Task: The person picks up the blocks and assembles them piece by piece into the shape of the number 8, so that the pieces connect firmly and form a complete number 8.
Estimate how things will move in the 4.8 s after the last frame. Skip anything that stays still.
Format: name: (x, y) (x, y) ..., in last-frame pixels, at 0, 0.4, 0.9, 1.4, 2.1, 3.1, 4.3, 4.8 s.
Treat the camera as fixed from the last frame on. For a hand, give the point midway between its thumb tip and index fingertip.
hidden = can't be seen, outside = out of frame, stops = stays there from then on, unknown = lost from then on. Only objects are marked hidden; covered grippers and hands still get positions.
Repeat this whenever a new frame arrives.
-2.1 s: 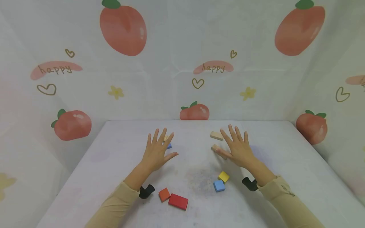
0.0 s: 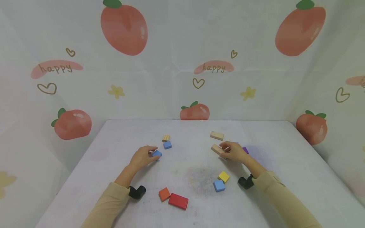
long natural wooden block: (219, 151) (219, 151) (219, 151) (216, 150) (208, 152) (201, 156) (198, 159) (198, 159)
right hand: (219, 151) (219, 152) (219, 152) (216, 150) (208, 152) (200, 157) (197, 160) (198, 160)

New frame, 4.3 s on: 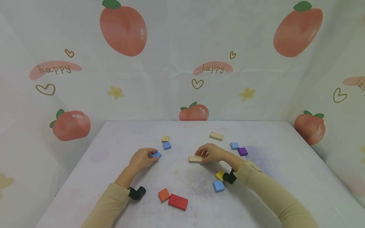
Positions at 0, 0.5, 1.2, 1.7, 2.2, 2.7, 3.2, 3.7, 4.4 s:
blue square block: (156, 155) (156, 155) (156, 155) (159, 155) (168, 155) (174, 155) (180, 154) (183, 153) (185, 153)
left hand: (155, 157) (155, 157) (155, 157) (157, 156) (167, 157) (173, 157) (179, 155) (182, 154) (184, 154)

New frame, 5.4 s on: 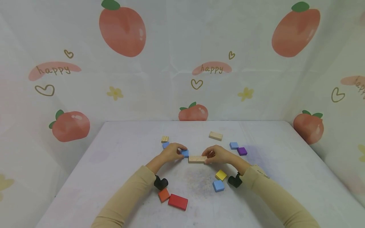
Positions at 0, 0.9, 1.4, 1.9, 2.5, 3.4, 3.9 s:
orange square block: (164, 195) (164, 195) (164, 195) (164, 195) (164, 195) (164, 193) (167, 181)
left hand: (184, 154) (183, 154) (176, 155) (169, 175) (163, 194) (162, 195) (165, 183)

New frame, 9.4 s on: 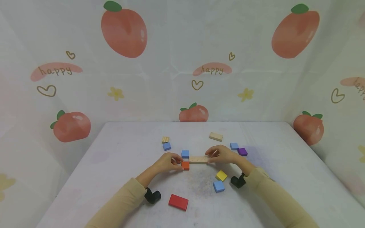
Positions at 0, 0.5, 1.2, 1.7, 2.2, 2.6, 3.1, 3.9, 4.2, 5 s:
yellow square block: (221, 175) (221, 175) (221, 175) (221, 176) (221, 175) (220, 173) (216, 163) (213, 154) (211, 154) (210, 154)
right hand: (206, 159) (214, 163) (221, 175) (222, 177) (222, 177) (221, 174) (217, 165) (214, 156) (212, 155) (210, 156)

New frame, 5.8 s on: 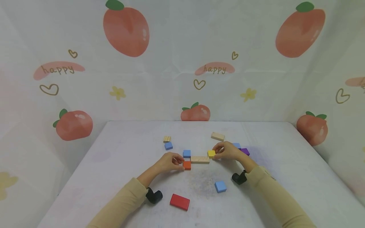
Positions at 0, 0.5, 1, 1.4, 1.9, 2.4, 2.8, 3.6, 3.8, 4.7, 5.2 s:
right hand: (212, 156) (213, 156) (214, 155) (222, 153) (235, 151) (243, 151) (245, 152) (244, 154) (244, 154) (245, 155) (240, 154)

